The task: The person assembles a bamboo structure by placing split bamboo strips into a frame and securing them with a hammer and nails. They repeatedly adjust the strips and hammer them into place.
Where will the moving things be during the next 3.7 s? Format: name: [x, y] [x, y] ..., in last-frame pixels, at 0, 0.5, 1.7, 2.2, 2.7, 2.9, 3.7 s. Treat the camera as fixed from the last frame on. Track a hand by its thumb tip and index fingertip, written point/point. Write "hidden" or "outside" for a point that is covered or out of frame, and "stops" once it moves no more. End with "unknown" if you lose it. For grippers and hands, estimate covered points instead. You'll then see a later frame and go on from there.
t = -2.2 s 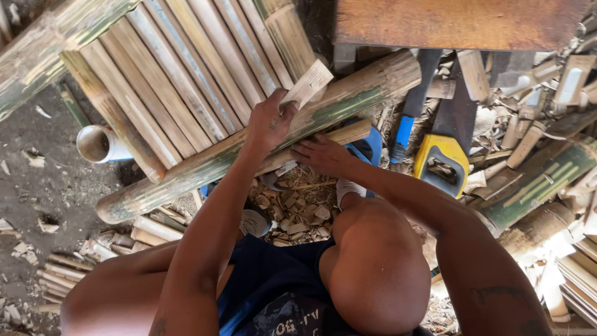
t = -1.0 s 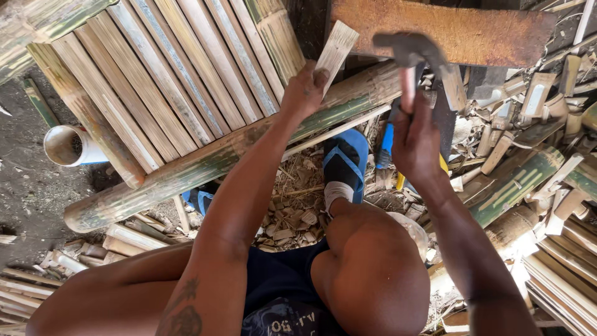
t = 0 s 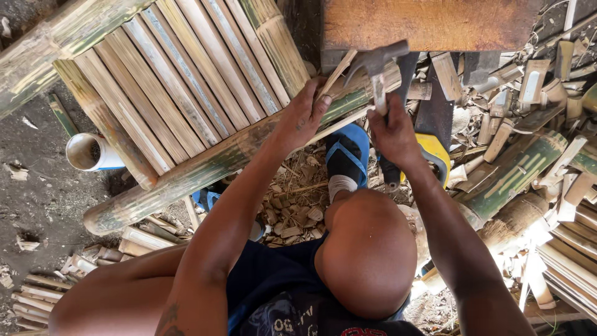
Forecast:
claw hammer: [379, 93] [371, 113] [391, 147] [469, 125] [405, 98] [405, 90] [298, 37]
short flat bamboo offcut: [337, 75] [336, 91] [358, 127] [411, 137] [535, 88] [535, 88] hidden
narrow split bamboo strip: [331, 128] [331, 128] [331, 128] [331, 128] [331, 128] [367, 112] [88, 124]
left hand: [329, 95]/[324, 79] [330, 112]/[326, 101] [350, 139]/[350, 128] [370, 159]/[373, 152] [354, 133]/[346, 137] [348, 130]/[351, 127] [218, 111]/[227, 107]
right hand: [372, 112]/[378, 108] [364, 126]/[370, 125] [380, 158]/[384, 157] [439, 131]/[458, 127] [392, 103]/[404, 98] [386, 95]/[397, 92] [287, 62]/[294, 47]

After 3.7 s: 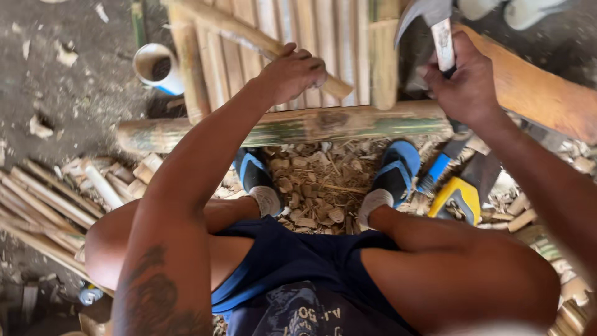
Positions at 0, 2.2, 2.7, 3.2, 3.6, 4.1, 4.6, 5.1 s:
claw hammer: [445, 51] outside outside [219, 17] [233, 70] [286, 90] [330, 113] [311, 113]
narrow split bamboo strip: [257, 42] hidden hidden [262, 39] [262, 39] [262, 39] [271, 48] [274, 57]
right hand: [418, 69]/[434, 58] [225, 10]/[229, 7] [225, 9]/[230, 10] [227, 38]/[232, 38] [238, 91]/[245, 94] [292, 110]/[295, 115] [335, 137]/[340, 132] [323, 138]/[317, 104]

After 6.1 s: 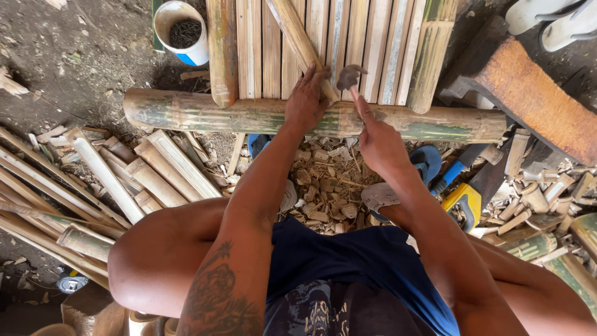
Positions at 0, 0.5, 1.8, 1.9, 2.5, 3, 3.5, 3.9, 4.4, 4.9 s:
claw hammer: [355, 97] [367, 90] [334, 137] [333, 138] hidden hidden [324, 155] stops
blue-handled machete: [468, 157] [468, 157] [468, 157] [468, 157] [468, 157] [468, 157] [468, 157] [468, 157] [468, 157] [472, 140]
narrow split bamboo strip: [297, 35] [294, 32] [265, 8] stops
wide split bamboo strip: [165, 171] [165, 171] hidden hidden [170, 197] [169, 173] [285, 36] [301, 38] [351, 60] [438, 120]
left hand: [324, 99]/[328, 72] [309, 97]/[324, 69] [228, 33]/[234, 18] [197, 29]/[200, 20] [171, 210]/[144, 207] [138, 165]/[128, 150] [294, 68]/[323, 59] [302, 40]/[282, 15] [375, 46]/[358, 36] [436, 143]/[437, 125]
right hand: [366, 131]/[366, 94] [370, 128]/[374, 97] [339, 158]/[332, 145] [325, 155]/[321, 145] [233, 163]/[229, 153] [278, 130]/[276, 119] [373, 94]/[361, 87] [355, 126]/[353, 113] [458, 144]/[460, 139] [439, 162]/[445, 169]

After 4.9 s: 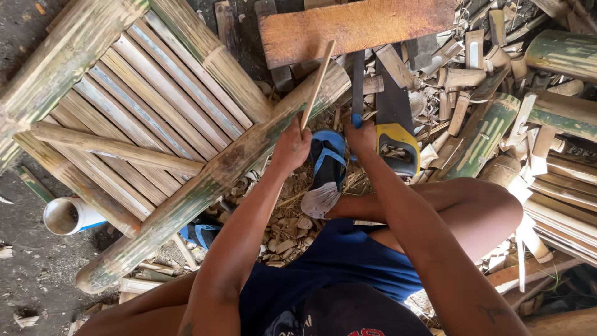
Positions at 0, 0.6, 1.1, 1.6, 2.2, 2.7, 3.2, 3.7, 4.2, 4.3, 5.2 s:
blue-handled machete: [358, 84] [354, 15] [333, 18] [321, 22] [285, 49] [196, 125] [200, 116] [202, 106] [206, 104] [205, 105] [221, 109]
wide split bamboo strip: [312, 98] [289, 89] [289, 88] [286, 88] [224, 117] [158, 145] [162, 146] [165, 145] [167, 143] [164, 145] [165, 140]
left hand: [306, 127]/[299, 112] [285, 123]/[281, 108] [287, 125]/[282, 108] [285, 125]/[279, 109] [226, 121]/[210, 109] [163, 160]/[164, 138] [164, 157]/[164, 136] [163, 153]/[165, 131] [162, 146]/[167, 132] [166, 151]/[173, 135] [173, 150]/[184, 137]
right hand: [349, 122]/[361, 122] [340, 74]/[354, 54] [332, 73]/[340, 56] [328, 71]/[336, 54] [294, 105]/[298, 89] [225, 168]/[226, 156] [216, 165]/[222, 154] [219, 162]/[223, 152] [223, 159]/[226, 149] [224, 159]/[227, 149] [252, 148]/[250, 136]

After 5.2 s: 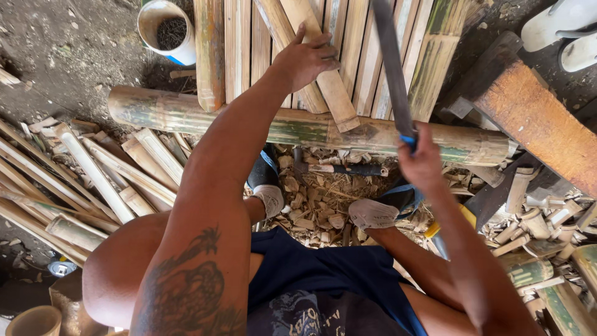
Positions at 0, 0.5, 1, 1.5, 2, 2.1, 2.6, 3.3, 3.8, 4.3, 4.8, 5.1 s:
blue-handled machete: [394, 75] [413, 133] [400, 129] [454, 142] [555, 116] [559, 114] [526, 90] [537, 76] [534, 82] [530, 79] [517, 105] [487, 152]
wide split bamboo strip: [319, 51] [318, 51] [316, 53] [317, 55] [458, 106] [462, 115] [449, 116] [454, 111] [449, 118] [444, 116] [362, 96] [302, 32]
left hand: [316, 67]/[335, 65] [313, 69]/[336, 65] [313, 71]/[336, 66] [315, 73]/[341, 65] [459, 138]/[468, 110] [468, 145]/[470, 125] [465, 141]/[464, 121] [465, 140]/[462, 124] [460, 143]/[461, 124] [461, 140]/[461, 127] [452, 133]/[463, 97] [333, 84]/[356, 79]
right hand: [397, 136]/[406, 125] [443, 153]/[445, 147] [433, 143]/[433, 140] [486, 159]/[485, 154] [510, 162]/[525, 166] [520, 164]/[536, 165] [512, 148]/[532, 143] [517, 145]/[539, 141] [507, 146]/[530, 142] [499, 142]/[517, 140] [487, 160]/[521, 154] [426, 129]/[444, 114]

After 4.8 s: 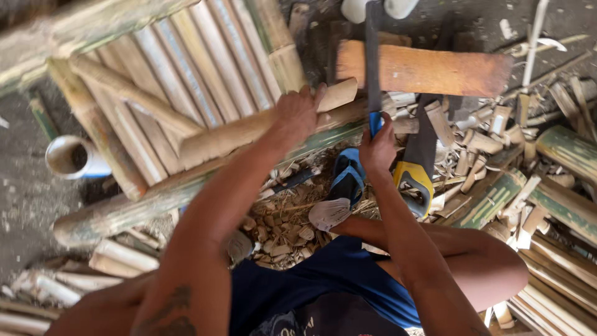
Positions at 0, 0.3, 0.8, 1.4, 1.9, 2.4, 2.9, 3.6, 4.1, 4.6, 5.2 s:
claw hammer: [287, 183] [287, 183] [287, 183] [287, 183] [287, 183] [287, 183] [287, 183] [289, 184] [315, 151] [292, 121] [292, 116]
blue-handled machete: [373, 70] [388, 113] stops
wide split bamboo strip: [271, 121] [197, 98] [219, 104] [231, 105] [228, 99] [218, 98] [221, 90] [221, 90] [219, 93] stops
left hand: [323, 121]/[316, 89] [216, 130]/[234, 117] [189, 118]/[167, 79] [187, 113]/[161, 76] [184, 110]/[160, 76] [143, 108]/[120, 86] [94, 155]/[89, 155] [155, 122]/[155, 120] [248, 140]/[249, 141] [249, 140]/[249, 140] [239, 143]/[239, 118]
right hand: [369, 125]/[388, 108] [305, 127]/[308, 109] [239, 147]/[244, 130] [239, 145]/[244, 130] [238, 146]/[244, 131] [225, 151]/[226, 133] [151, 183]/[154, 180] [262, 195]/[258, 186] [290, 172]/[280, 157] [271, 158]/[253, 128] [270, 152]/[252, 125]

